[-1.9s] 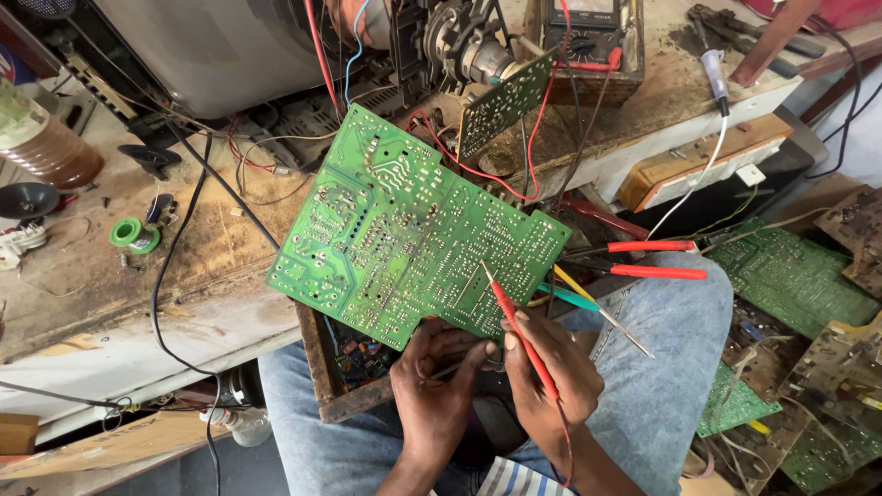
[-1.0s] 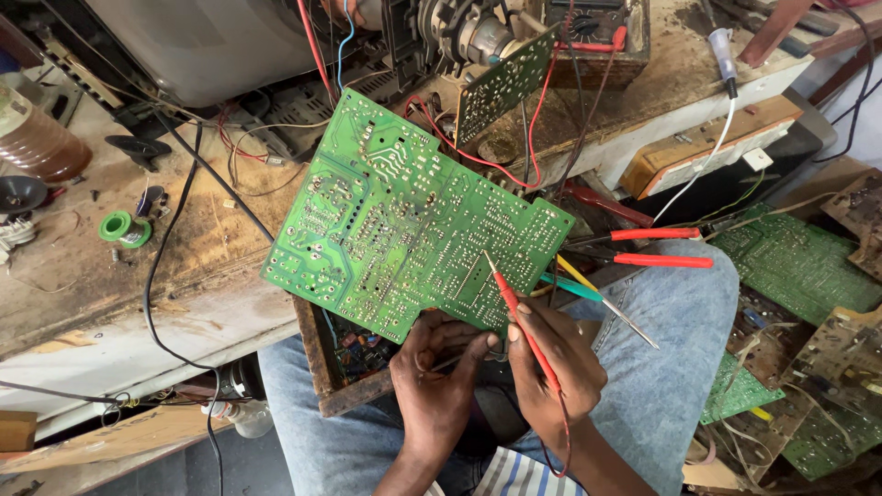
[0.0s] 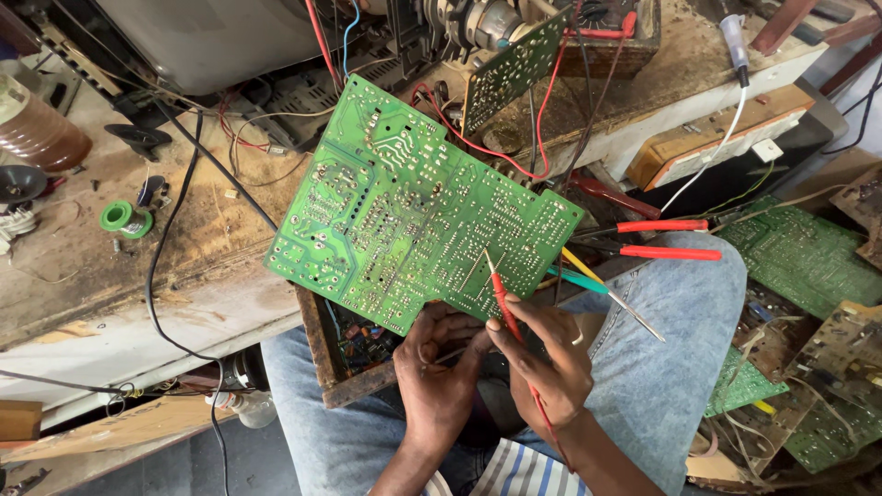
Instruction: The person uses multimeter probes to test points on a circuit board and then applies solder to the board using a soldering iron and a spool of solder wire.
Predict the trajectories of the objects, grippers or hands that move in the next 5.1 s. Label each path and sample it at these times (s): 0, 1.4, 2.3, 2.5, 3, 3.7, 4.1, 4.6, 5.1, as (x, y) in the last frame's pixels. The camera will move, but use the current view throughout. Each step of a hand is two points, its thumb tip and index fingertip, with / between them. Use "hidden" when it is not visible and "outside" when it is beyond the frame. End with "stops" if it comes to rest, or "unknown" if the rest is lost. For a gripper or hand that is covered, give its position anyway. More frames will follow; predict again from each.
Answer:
red test probe: (517, 333) (490, 359) (534, 350) (533, 351) (526, 343) (493, 365) (502, 369) (499, 374) (503, 357)
left hand: (493, 334)/(470, 307) (468, 334)/(465, 308) stops
right hand: (494, 334)/(490, 322) (478, 378)/(468, 351) (525, 350)/(529, 327) (518, 348)/(524, 327) (512, 337)/(526, 319) (487, 363)/(485, 347) (495, 365)/(491, 353) (493, 380)/(486, 364) (493, 363)/(483, 345)

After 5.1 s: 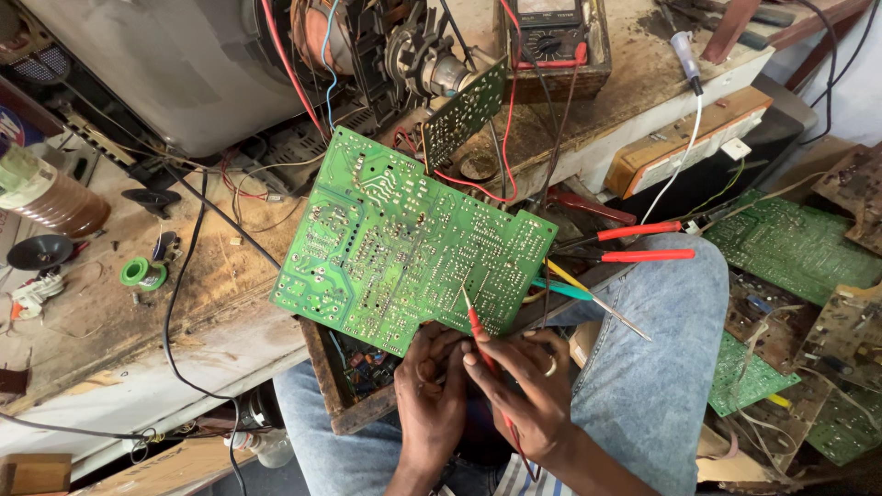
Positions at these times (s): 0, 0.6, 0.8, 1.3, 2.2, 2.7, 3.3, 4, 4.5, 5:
red test probe: (491, 366) (495, 361) (500, 356) (503, 356) (512, 347) (523, 356) (508, 354) (507, 353) (499, 359) (496, 363)
right hand: (483, 373)/(470, 356) (485, 370)/(474, 354) (487, 363)/(479, 345) (491, 353)/(488, 340) (499, 343)/(496, 328) (512, 354)/(508, 339) (501, 366)/(487, 347) (491, 358)/(477, 340) (492, 371)/(473, 349) (487, 383)/(470, 357)

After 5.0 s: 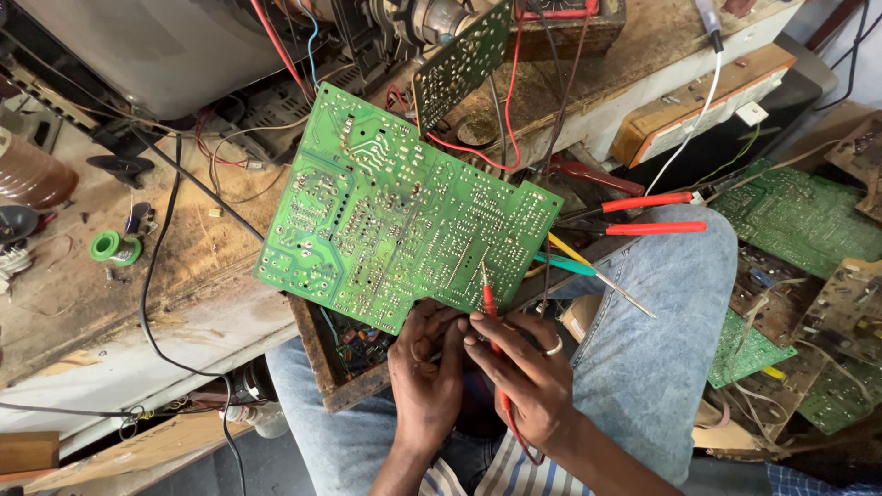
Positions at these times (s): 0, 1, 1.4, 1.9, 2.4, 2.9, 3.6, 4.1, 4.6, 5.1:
red test probe: (496, 342) (502, 352) (509, 359) (659, 214) (511, 72) (497, 71) (525, 352) (523, 352) (522, 359) (517, 361)
large green circuit board: (401, 216) (400, 216) (398, 218) (390, 232) (381, 232) (379, 233) (396, 220) stops
left hand: (459, 324)/(452, 302) (459, 325)/(450, 304) (459, 327)/(452, 306) (444, 334)/(436, 315) (436, 328)/(430, 308) (434, 329)/(426, 308) (456, 325)/(447, 301) (465, 329)/(454, 300) stops
right hand: (487, 362)/(469, 336) (485, 351)/(477, 337) (492, 348)/(481, 336) (653, 215)/(642, 209) (492, 87)/(501, 79) (483, 84)/(486, 69) (517, 345)/(522, 326) (510, 339)/(511, 323) (508, 344)/(509, 330) (507, 349)/(503, 334)

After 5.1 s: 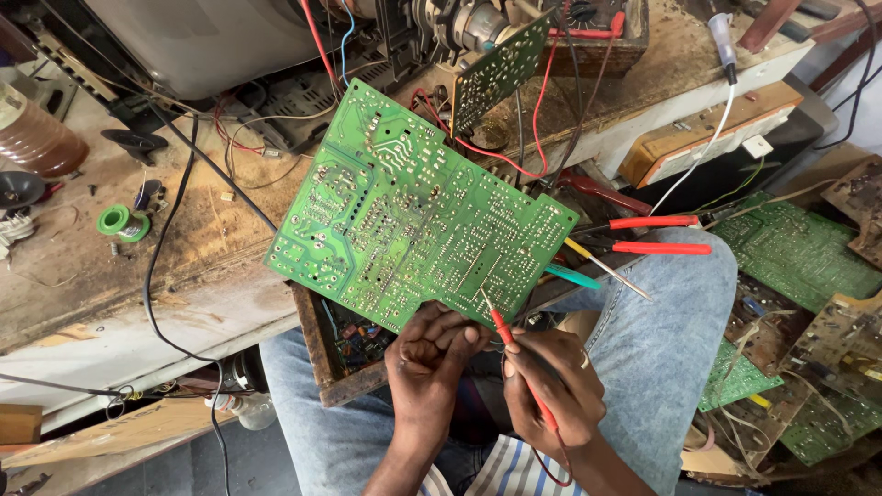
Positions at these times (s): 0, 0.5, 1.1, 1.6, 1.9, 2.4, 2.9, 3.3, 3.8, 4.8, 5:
red test probe: (524, 368) (523, 366) (526, 364) (519, 367) (524, 363) (525, 365) (531, 354) (529, 356) (532, 354) (542, 331) (533, 334)
right hand: (513, 356)/(513, 341) (511, 358)/(514, 342) (514, 356)/(518, 338) (511, 358)/(512, 342) (515, 357)/(518, 339) (514, 356)/(518, 341) (522, 348)/(523, 333) (520, 348)/(521, 332) (524, 347)/(524, 331) (531, 332)/(534, 313) (520, 336)/(521, 318)

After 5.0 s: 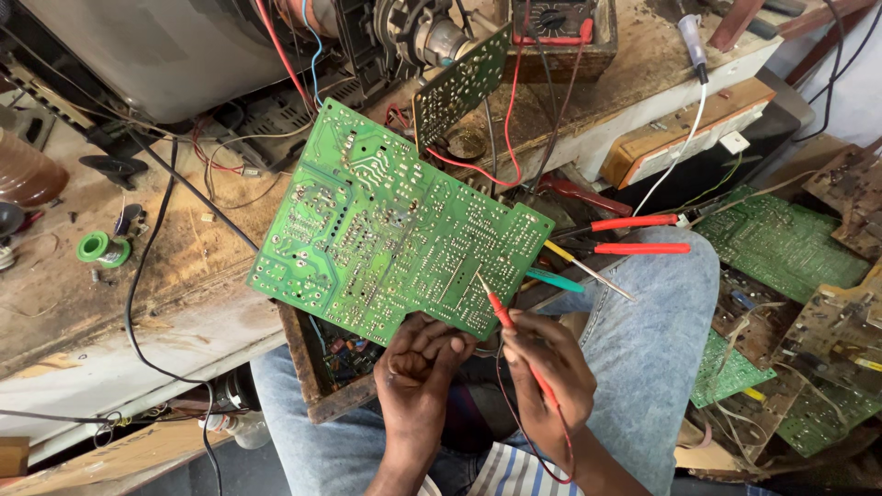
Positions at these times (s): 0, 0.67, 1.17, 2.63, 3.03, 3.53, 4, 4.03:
red test probe: (521, 344) (509, 336) (464, 353) hidden hidden hidden hidden hidden
large green circuit board: (394, 231) (397, 233) (392, 234) (362, 286) stops
soldering iron with translucent handle: (692, 40) (692, 40) (692, 40) (613, 48) (592, 106) (658, 105) (697, 105) (697, 105)
green solder wire spool: (102, 249) (102, 249) (102, 249) (29, 384) hidden hidden hidden hidden
left hand: (458, 344)/(441, 313) (460, 345)/(443, 313) (435, 348)/(437, 321) (224, 356)/(218, 344) (257, 322)/(247, 315) (281, 326)/(272, 321) (295, 327)/(285, 322) (295, 328)/(285, 323)
right hand: (508, 346)/(508, 329) (494, 337)/(485, 318) (480, 380)/(464, 360) (650, 51)/(649, 57) (613, 89)/(607, 101) (684, 86)/(674, 100) (728, 86)/(716, 99) (728, 86)/(717, 99)

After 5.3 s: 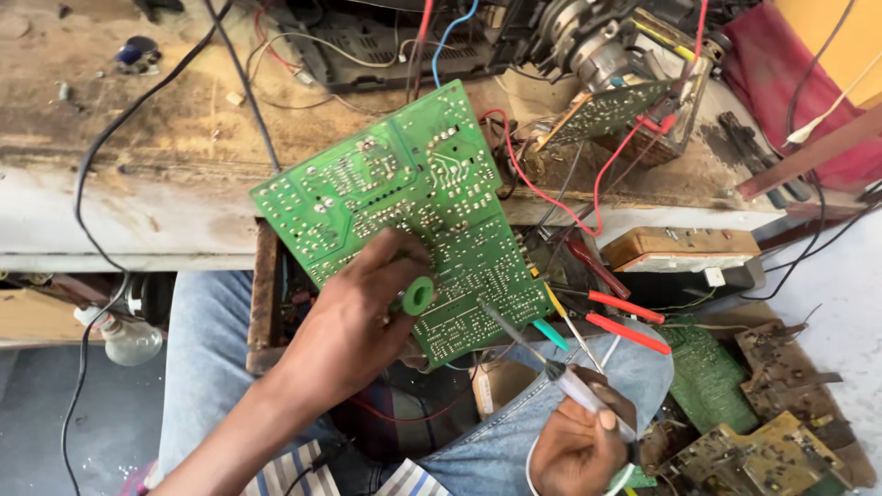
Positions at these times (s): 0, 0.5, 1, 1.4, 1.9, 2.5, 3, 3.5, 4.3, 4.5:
soldering iron with translucent handle: (576, 389) (566, 362) (567, 357) (568, 357) (571, 357) (579, 364) (567, 373) stops
green solder wire spool: (416, 296) (423, 291) (427, 289) stops
left hand: (409, 313)/(425, 277) (409, 301)/(421, 270) (416, 297)/(427, 267) (426, 293)/(428, 264) (427, 288)/(432, 263) (421, 293)/(432, 263) (424, 303)/(436, 268) stops
right hand: (614, 419)/(599, 398) (601, 384)/(589, 366) (597, 379)/(587, 365) (598, 381)/(584, 362) (601, 380)/(587, 366) (614, 384)/(596, 372) (603, 393)/(586, 376) (602, 394)/(584, 376) stops

